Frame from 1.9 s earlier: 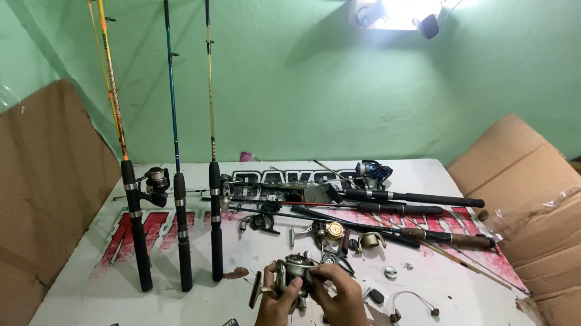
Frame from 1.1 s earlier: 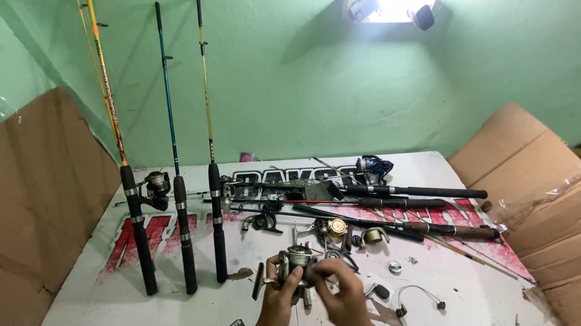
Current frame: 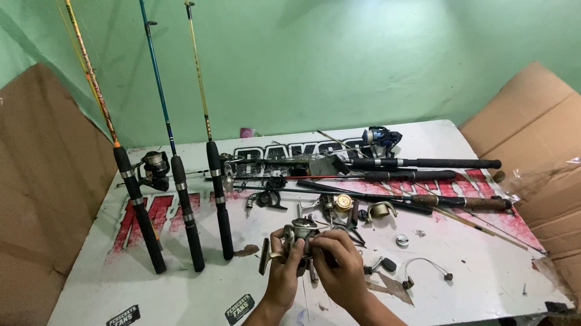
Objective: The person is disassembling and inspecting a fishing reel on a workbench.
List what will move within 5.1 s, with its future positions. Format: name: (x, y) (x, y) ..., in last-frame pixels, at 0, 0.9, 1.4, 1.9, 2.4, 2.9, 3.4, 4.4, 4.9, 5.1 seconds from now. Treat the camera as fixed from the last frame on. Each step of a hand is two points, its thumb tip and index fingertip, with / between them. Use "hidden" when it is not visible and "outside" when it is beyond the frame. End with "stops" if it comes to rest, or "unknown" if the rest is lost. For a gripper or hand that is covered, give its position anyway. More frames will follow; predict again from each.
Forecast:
right hand: (314, 252)/(313, 243) (309, 254)/(308, 247) (315, 242)/(312, 236) (316, 243)/(313, 236) (310, 250)/(307, 246) (310, 249)/(306, 243) (310, 247)/(305, 243) (313, 242)/(311, 239) (308, 252)/(303, 245) (306, 248)/(300, 242)

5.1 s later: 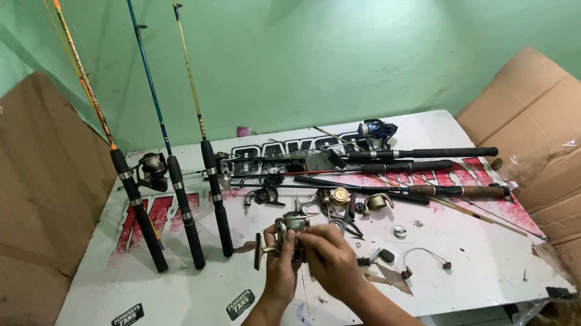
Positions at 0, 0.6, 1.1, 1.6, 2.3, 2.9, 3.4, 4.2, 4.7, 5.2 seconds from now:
dark olive cloth: (314, 252) (314, 254) (320, 241) (323, 239) (316, 252) (319, 239) (315, 253) (318, 249) (319, 249) (322, 247)
left hand: (288, 235)/(291, 227) (288, 232)/(289, 226) (292, 230)/(291, 224) (294, 232)/(293, 226) (287, 229)/(292, 225) (288, 231)/(293, 222) (279, 227)/(288, 222) (287, 227)/(295, 224) (280, 227)/(293, 221) (278, 229)/(292, 223)
right hand: (305, 243)/(299, 237) (304, 247)/(299, 240) (309, 235)/(306, 230) (314, 235)/(312, 227) (304, 244)/(301, 237) (308, 235)/(307, 228) (302, 244)/(299, 239) (304, 244)/(303, 235) (304, 242)/(301, 235) (308, 238)/(307, 232)

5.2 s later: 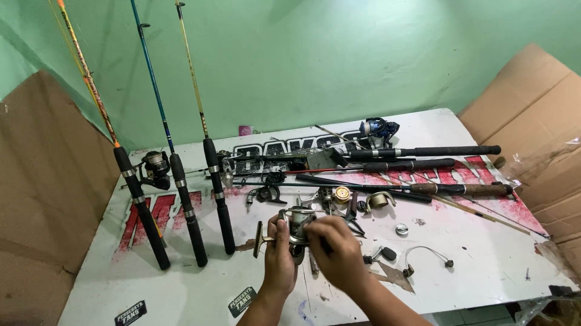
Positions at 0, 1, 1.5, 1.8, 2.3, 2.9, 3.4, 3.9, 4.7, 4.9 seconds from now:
dark olive cloth: (322, 243) (325, 235) (336, 233) (333, 228) (332, 226) (338, 222) (328, 217) (319, 237) stops
left hand: (278, 225)/(293, 219) (294, 230)/(284, 215) (302, 239)/(290, 217) (300, 241)/(289, 217) (311, 247)/(298, 221) (313, 249)/(299, 223) (296, 239)/(285, 214) (291, 226)/(291, 204) (280, 225)/(296, 219) (277, 226)/(286, 213)
right hand: (309, 234)/(308, 228) (316, 229)/(314, 223) (323, 231)/(315, 226) (319, 229)/(315, 222) (319, 229)/(316, 224) (325, 225)/(324, 216) (331, 217)/(327, 209) (315, 233)/(313, 220) (310, 231)/(306, 222) (310, 233)/(309, 224)

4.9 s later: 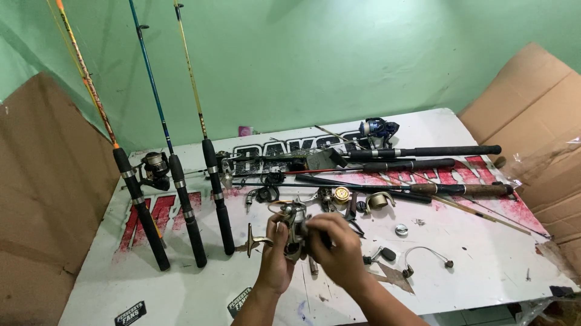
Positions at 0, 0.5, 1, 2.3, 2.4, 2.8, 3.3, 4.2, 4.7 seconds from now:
dark olive cloth: (321, 239) (316, 244) (313, 249) (313, 249) (307, 255) (320, 237) (316, 245) (322, 235) (319, 243)
left hand: (277, 225)/(286, 212) (285, 229)/(291, 213) (284, 225)/(295, 215) (280, 225)/(295, 221) (277, 223)/(295, 213) (283, 227)/(294, 225) (285, 227)/(296, 225) (288, 228)/(298, 219) (288, 228)/(297, 219)
right hand: (310, 233)/(308, 224) (305, 238)/(303, 233) (301, 242)/(297, 236) (301, 241)/(298, 237) (296, 252)/(293, 247) (310, 226)/(306, 222) (305, 236)/(302, 230) (313, 230)/(310, 218) (307, 235)/(302, 228)

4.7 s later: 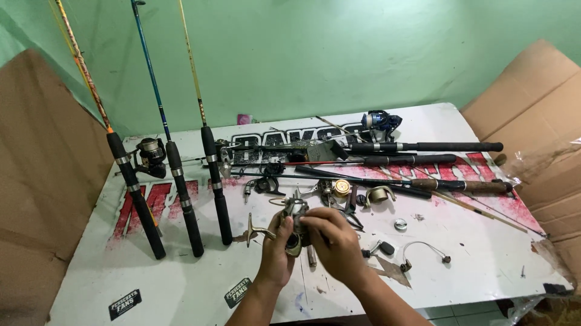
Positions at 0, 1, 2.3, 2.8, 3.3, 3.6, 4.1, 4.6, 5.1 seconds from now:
silver spinning reel: (293, 225) (293, 223) (294, 223) (292, 225) (292, 220) (288, 216) (285, 211) (284, 208) (302, 209)
dark olive cloth: (320, 235) (316, 236) (322, 227) (317, 237) (313, 241) (311, 245) (306, 257) (318, 237) (324, 239)
left hand: (287, 220)/(297, 212) (289, 220)/(298, 211) (284, 221)/(296, 213) (282, 221)/(295, 216) (281, 219)/(295, 212) (269, 210)/(295, 202) (264, 207)/(296, 200) (287, 211)/(277, 196) (300, 234)/(288, 199)
right hand: (307, 228)/(303, 221) (306, 225)/(303, 220) (313, 221)/(307, 211) (307, 226)/(302, 224) (304, 232)/(300, 229) (302, 238)/(296, 232) (297, 251)/(291, 246) (323, 222)/(316, 215) (314, 217)/(322, 197)

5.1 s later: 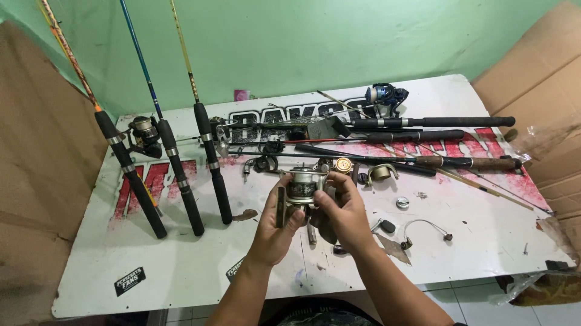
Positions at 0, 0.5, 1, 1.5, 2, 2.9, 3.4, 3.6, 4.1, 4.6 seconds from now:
silver spinning reel: (302, 187) (294, 202) (272, 191) (279, 192) (276, 194) (256, 225) (265, 228) (278, 225) (305, 226) (304, 224)
dark olive cloth: (324, 217) (325, 226) (345, 194) (313, 210) (312, 224) (337, 224) stops
round silver drag knob: (402, 203) (402, 203) (402, 203) (402, 203) (402, 203) (402, 203) (388, 201) (383, 201) (332, 211) (328, 213)
left hand: (299, 212)/(288, 177) (295, 227)/(303, 192) (263, 193)/(273, 184) (284, 202)/(281, 182) (285, 205)/(268, 182) (250, 218)/(253, 212) (262, 226)/(262, 216) (274, 224)/(273, 214) (314, 235)/(303, 214) (316, 235)/(304, 215)
right hand: (314, 195)/(323, 175) (311, 203)/(311, 185) (354, 192)/(346, 164) (309, 203)/(308, 197) (307, 216)/(302, 213) (355, 207)/(353, 191) (383, 203)/(383, 193) (376, 209)/(377, 196) (329, 223)/(330, 202) (325, 224)/(325, 206)

